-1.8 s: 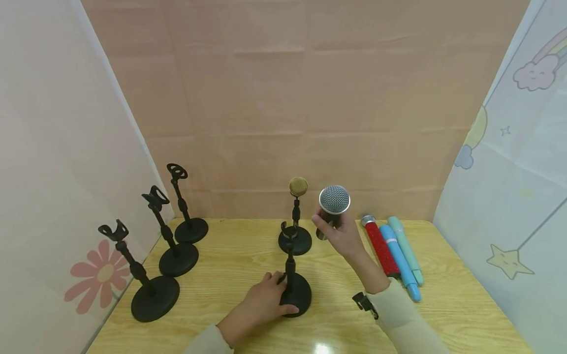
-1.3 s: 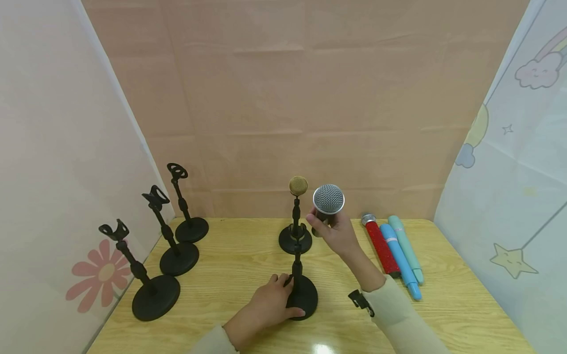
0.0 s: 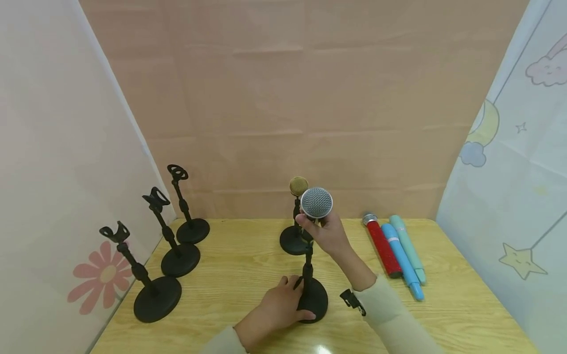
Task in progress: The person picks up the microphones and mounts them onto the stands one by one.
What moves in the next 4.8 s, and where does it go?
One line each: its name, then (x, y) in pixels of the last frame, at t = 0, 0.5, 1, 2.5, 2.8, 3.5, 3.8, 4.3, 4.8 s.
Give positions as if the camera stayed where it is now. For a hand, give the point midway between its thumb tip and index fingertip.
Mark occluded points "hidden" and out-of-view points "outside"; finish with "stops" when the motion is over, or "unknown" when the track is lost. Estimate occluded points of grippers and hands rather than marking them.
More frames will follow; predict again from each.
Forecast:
black microphone with silver mesh head: (315, 209) (312, 216) (314, 215) (313, 224) stops
left hand: (315, 303) (317, 303) (317, 304) (317, 304) (317, 304) (317, 304) (317, 303) (311, 299) (309, 284)
right hand: (304, 214) (302, 217) (302, 223) (301, 233) (300, 234) (313, 230) (323, 242) (322, 269) (316, 289)

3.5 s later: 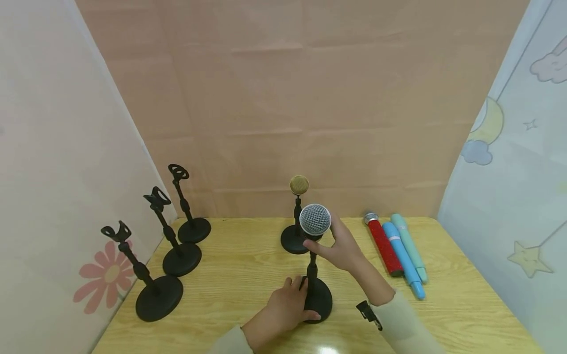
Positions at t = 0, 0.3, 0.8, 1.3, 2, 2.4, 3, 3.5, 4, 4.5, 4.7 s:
left hand: (318, 303) (318, 302) (313, 298) (310, 283) (317, 277) (321, 275) stops
right hand: (314, 229) (324, 241) (323, 268) (317, 288) (315, 297) (316, 300) (319, 304) stops

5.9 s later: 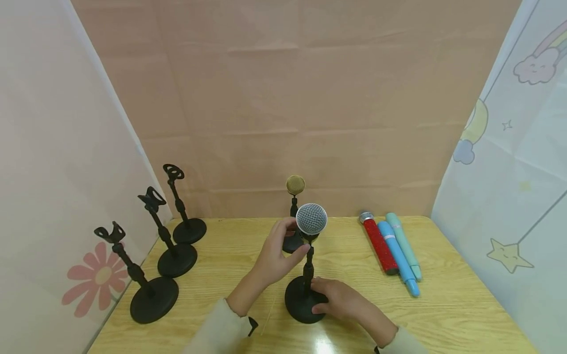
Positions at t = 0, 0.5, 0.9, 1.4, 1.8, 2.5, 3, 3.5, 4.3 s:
black microphone with silver mesh head: (311, 221) (311, 222) (311, 225) (311, 233) stops
left hand: (310, 237) (322, 234) (322, 236) (320, 242) (315, 247) (317, 273) stops

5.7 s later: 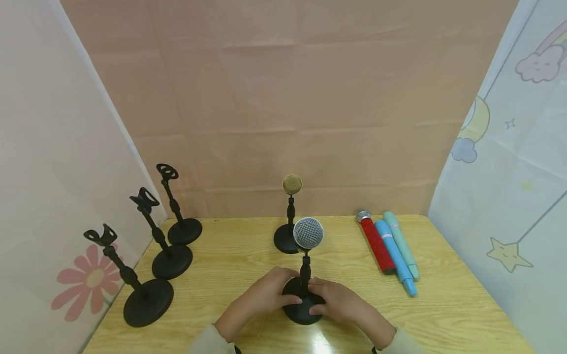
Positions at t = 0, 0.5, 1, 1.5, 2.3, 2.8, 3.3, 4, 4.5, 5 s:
black microphone with silver mesh head: (308, 234) (308, 234) (309, 234) (313, 227) (323, 212) (328, 204) (332, 196) (335, 187) (335, 182) (333, 179)
black round-base microphone stand: (305, 280) (305, 280) (304, 280) (309, 272) (319, 256) (323, 247) (327, 238) (329, 228) (328, 223) (328, 219)
left hand: (307, 294) (303, 302) (304, 302) (308, 294) (318, 276) (322, 267) (325, 259) (326, 248) stops

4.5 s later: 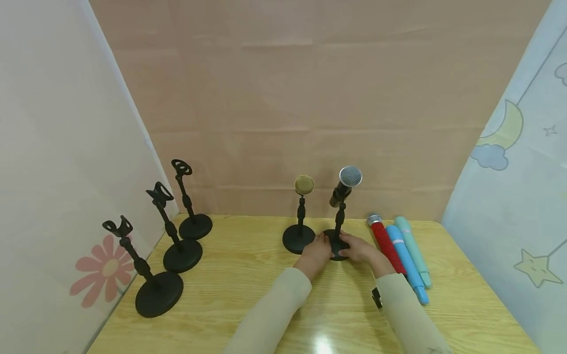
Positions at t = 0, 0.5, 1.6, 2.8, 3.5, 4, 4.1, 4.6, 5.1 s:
left hand: (335, 249) (335, 246) (316, 255) (251, 275) (201, 297) (172, 305) (168, 304) (158, 302) (160, 295)
right hand: (344, 246) (344, 242) (354, 238) (391, 244) (392, 250) (391, 252) (390, 252) (389, 251) (391, 246)

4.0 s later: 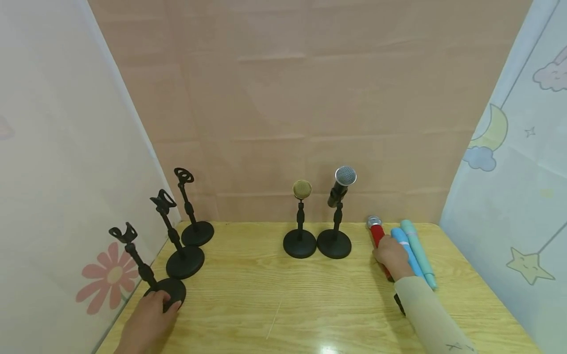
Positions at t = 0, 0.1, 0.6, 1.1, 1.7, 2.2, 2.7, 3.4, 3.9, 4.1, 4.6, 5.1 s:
red microphone with silver mesh head: (384, 248) (384, 248) (384, 248) (384, 244) (382, 241) (383, 236) (383, 231) (379, 220) (372, 220) (368, 219) (363, 217) (359, 215)
black round-base microphone stand: (150, 279) (150, 280) (151, 279) (151, 279) (175, 283) (192, 281) (214, 278) (233, 278) (247, 278) (255, 278) (271, 279) (284, 282)
left hand: (175, 309) (172, 309) (161, 306) (163, 300) (188, 304) (203, 304) (223, 301) (239, 302) (254, 303) (262, 303) (277, 304) (290, 307)
right hand: (389, 253) (388, 253) (387, 252) (389, 247) (387, 243) (388, 231) (383, 222) (379, 211) (369, 213) (363, 216) (359, 215) (351, 216)

